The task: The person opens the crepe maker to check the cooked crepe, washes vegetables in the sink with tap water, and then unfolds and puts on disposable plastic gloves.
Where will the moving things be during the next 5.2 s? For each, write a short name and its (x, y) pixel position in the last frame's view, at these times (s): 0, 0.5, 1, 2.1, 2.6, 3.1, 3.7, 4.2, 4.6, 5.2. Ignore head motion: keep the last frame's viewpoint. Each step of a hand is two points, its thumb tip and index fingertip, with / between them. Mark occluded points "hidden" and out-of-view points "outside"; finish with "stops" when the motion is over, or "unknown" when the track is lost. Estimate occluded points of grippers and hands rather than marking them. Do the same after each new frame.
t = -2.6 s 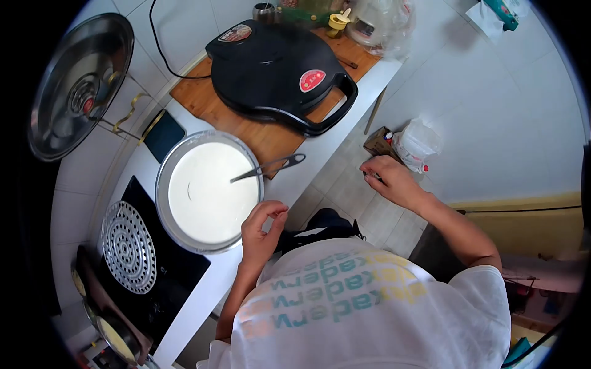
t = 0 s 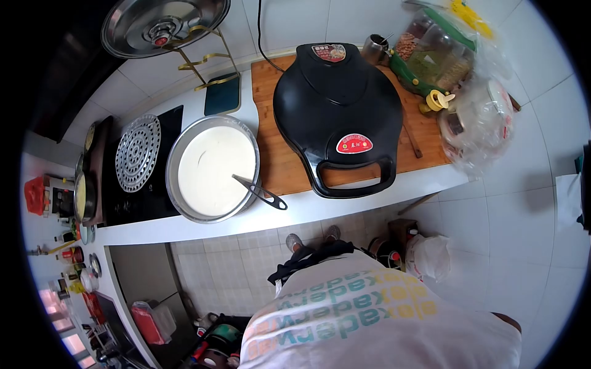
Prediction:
left hand: (266, 305)/(267, 306) (268, 309)/(269, 309) (272, 281)/(271, 278) (301, 262)/(303, 257) (330, 237)/(333, 233) (311, 188)/(320, 184) (310, 192)/(322, 194) (307, 190)/(321, 191) (308, 190)/(320, 192) (307, 194)/(314, 200)

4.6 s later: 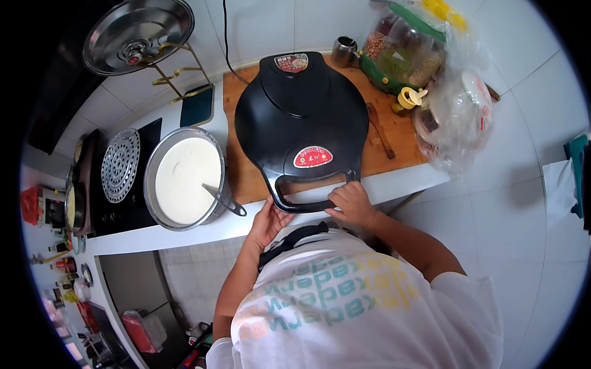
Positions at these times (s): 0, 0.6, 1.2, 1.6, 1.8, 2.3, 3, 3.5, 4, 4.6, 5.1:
left hand: (270, 196)/(283, 198) (270, 201)/(277, 206) (276, 208)/(279, 209) (278, 208)/(280, 210) stops
right hand: (329, 211)/(333, 199) (351, 206)/(353, 193) stops

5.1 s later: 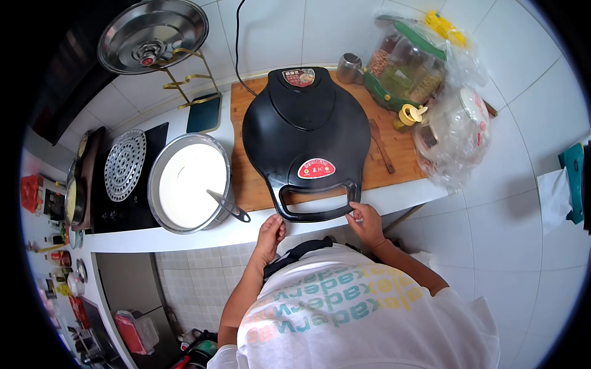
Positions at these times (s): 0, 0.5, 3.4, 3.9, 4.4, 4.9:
black crepe maker lid: (306, 133) (306, 133) hidden hidden (308, 66) (309, 120)

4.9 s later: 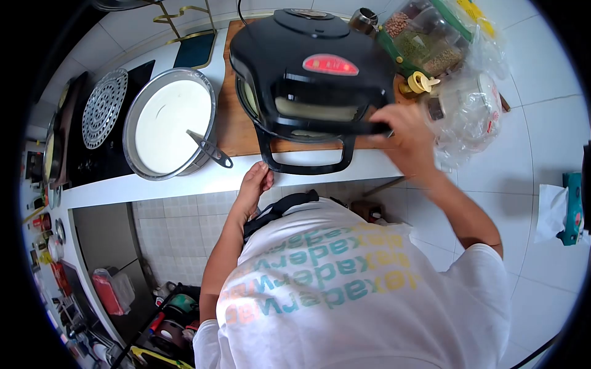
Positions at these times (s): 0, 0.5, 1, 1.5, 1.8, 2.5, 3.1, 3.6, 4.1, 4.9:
black crepe maker lid: (314, 63) (307, 79) (301, 75) (301, 75) (301, 75) (301, 75) (301, 75) (301, 75) hidden hidden
left hand: (266, 164)/(270, 170) (266, 164)/(270, 171) (267, 167)/(271, 170) (264, 167)/(270, 167) (265, 166)/(270, 169) (264, 155)/(269, 159) (243, 215)/(250, 219) (148, 311)/(150, 317) outside unknown
right hand: (372, 137)/(379, 119) (340, 175)/(341, 162) (345, 179)/(344, 164) (350, 164)/(351, 163) (348, 161)/(341, 168) (349, 150)/(341, 157) (337, 199)/(337, 197) (189, 255)/(189, 253) (114, 319)/(113, 317) unknown

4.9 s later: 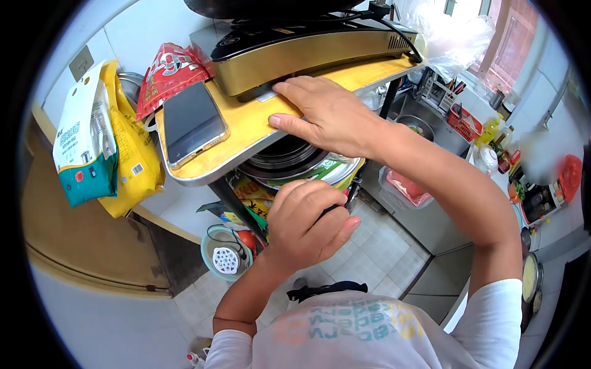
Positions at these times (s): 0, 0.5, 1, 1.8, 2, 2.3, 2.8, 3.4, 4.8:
clear disposable plastic glove: (267, 96) (280, 88) (291, 92) (363, 107) (394, 173) (431, 203) (427, 206) (419, 214) (403, 214)
left hand: (354, 218)/(341, 215) (332, 181)/(322, 180) (333, 173)/(325, 172) (315, 144)/(333, 134) (365, 161)/(382, 161) (423, 197)/(425, 193) (417, 204)/(416, 200) (386, 199)/(386, 203) (388, 204)/(384, 209)
right hand: (279, 121)/(285, 88) (302, 95)/(309, 85) (335, 97)/(339, 97) (419, 115)/(415, 119) (436, 197)/(437, 191) (469, 219)/(466, 201) (431, 222)/(441, 225) (452, 205)/(447, 218) (424, 195)/(423, 201)

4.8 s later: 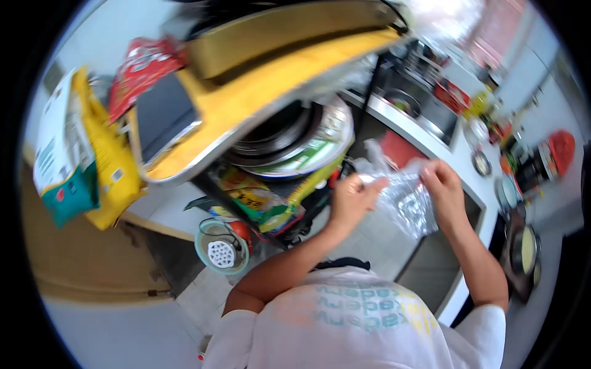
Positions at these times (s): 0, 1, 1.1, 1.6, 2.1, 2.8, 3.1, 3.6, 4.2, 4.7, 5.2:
clear disposable plastic glove: (402, 192) (481, 215) (480, 230) (476, 315) outside outside outside outside outside outside outside
left hand: (385, 183)/(381, 188) (453, 204)/(450, 191) (456, 215)/(455, 202) (470, 280)/(475, 270) outside outside outside outside outside outside unknown
right hand: (422, 171)/(422, 177) (494, 229)/(486, 229) (484, 242)/(477, 243) (472, 333)/(467, 337) outside outside outside unknown

